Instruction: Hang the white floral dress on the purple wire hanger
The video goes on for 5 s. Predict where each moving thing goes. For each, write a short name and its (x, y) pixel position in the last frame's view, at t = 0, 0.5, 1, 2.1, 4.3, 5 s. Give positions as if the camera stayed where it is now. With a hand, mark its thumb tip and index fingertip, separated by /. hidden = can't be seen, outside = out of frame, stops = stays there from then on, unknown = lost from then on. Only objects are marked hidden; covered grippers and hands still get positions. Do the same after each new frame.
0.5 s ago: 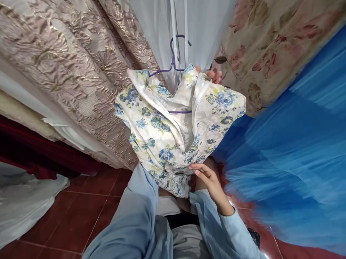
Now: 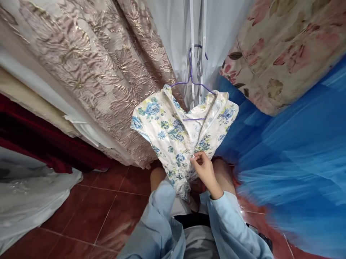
white floral dress: (184, 140) (185, 138) (189, 129) (195, 126) (193, 164) (218, 140)
right hand: (191, 158)/(194, 156) (192, 159)/(194, 165) (197, 163)/(199, 168) (198, 165)/(200, 169) unknown

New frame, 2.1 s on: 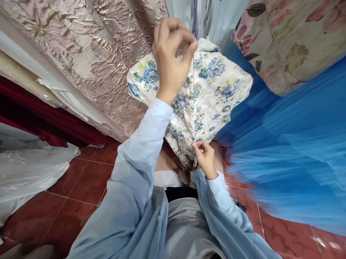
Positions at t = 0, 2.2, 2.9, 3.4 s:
white floral dress: (194, 104) (187, 143) (217, 121) (207, 118)
left hand: (203, 43)/(194, 47) (197, 118)/(198, 116) (190, 130)/(195, 129) (164, 124)/(164, 122)

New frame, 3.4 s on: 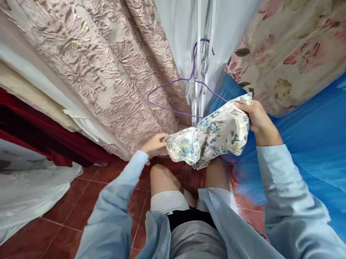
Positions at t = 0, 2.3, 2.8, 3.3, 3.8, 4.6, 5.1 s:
white floral dress: (211, 137) (161, 143) (193, 138) (198, 134) (203, 131) (203, 132) (202, 128)
purple wire hanger: (191, 94) hidden hidden (207, 92) stops

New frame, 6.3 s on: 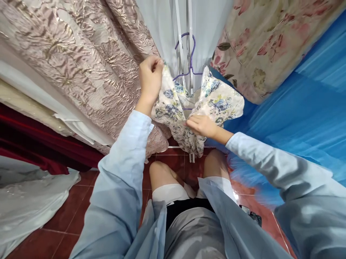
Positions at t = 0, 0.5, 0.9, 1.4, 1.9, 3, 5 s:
white floral dress: (195, 115) (196, 123) (207, 123) (236, 155) (187, 122) (193, 111) (181, 125)
purple wire hanger: (191, 85) (191, 85) (191, 85) (191, 85) (191, 85) (199, 62) (172, 81)
left hand: (159, 63)/(161, 68) (157, 108)/(156, 114) (199, 122)/(203, 123) (211, 152)/(201, 153) (132, 104)/(136, 107) (182, 69)/(178, 69) (170, 140)/(179, 141)
right hand: (185, 125)/(189, 126) (181, 139)/(181, 133) (186, 143)/(183, 139) (242, 147)/(242, 147) unknown

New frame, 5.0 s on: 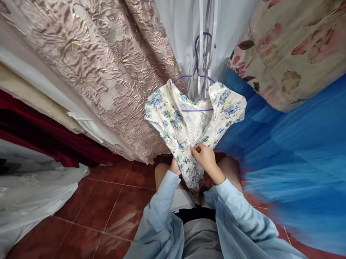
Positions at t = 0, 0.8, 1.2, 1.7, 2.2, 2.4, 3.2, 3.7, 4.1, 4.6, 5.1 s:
white floral dress: (192, 129) (193, 126) (192, 126) (193, 127) (199, 123) (195, 118) (199, 146) (228, 175) (229, 135) (202, 129) (202, 118)
left hand: (179, 145)/(189, 146) (196, 154)/(192, 150) (200, 157)/(194, 150) (180, 149)/(168, 142) (204, 84)/(198, 87) (191, 66)/(186, 72) (180, 128)/(180, 130) (217, 170)/(215, 164) (195, 152)/(194, 158) (159, 126)/(159, 128) (162, 71)/(161, 69)
right hand: (192, 149)/(194, 152) (195, 148)/(197, 155) (193, 95)/(194, 105) (199, 67)/(196, 84) (197, 84)/(198, 92) (195, 106)/(195, 111) (189, 146)/(187, 142) (230, 144)/(229, 147) (248, 80)/(251, 85) (220, 90)/(228, 96) (221, 89)/(226, 95)

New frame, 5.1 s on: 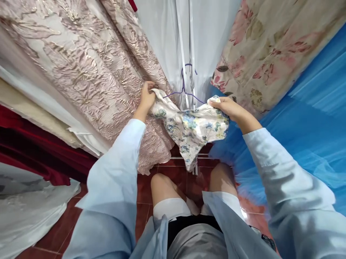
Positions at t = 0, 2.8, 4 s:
white floral dress: (192, 128) (190, 139) (198, 132)
left hand: (156, 90)/(155, 89) (163, 152)/(176, 146) (193, 160)/(193, 157)
right hand: (204, 104)/(209, 108) (194, 158)/(192, 152) (195, 158)/(196, 162)

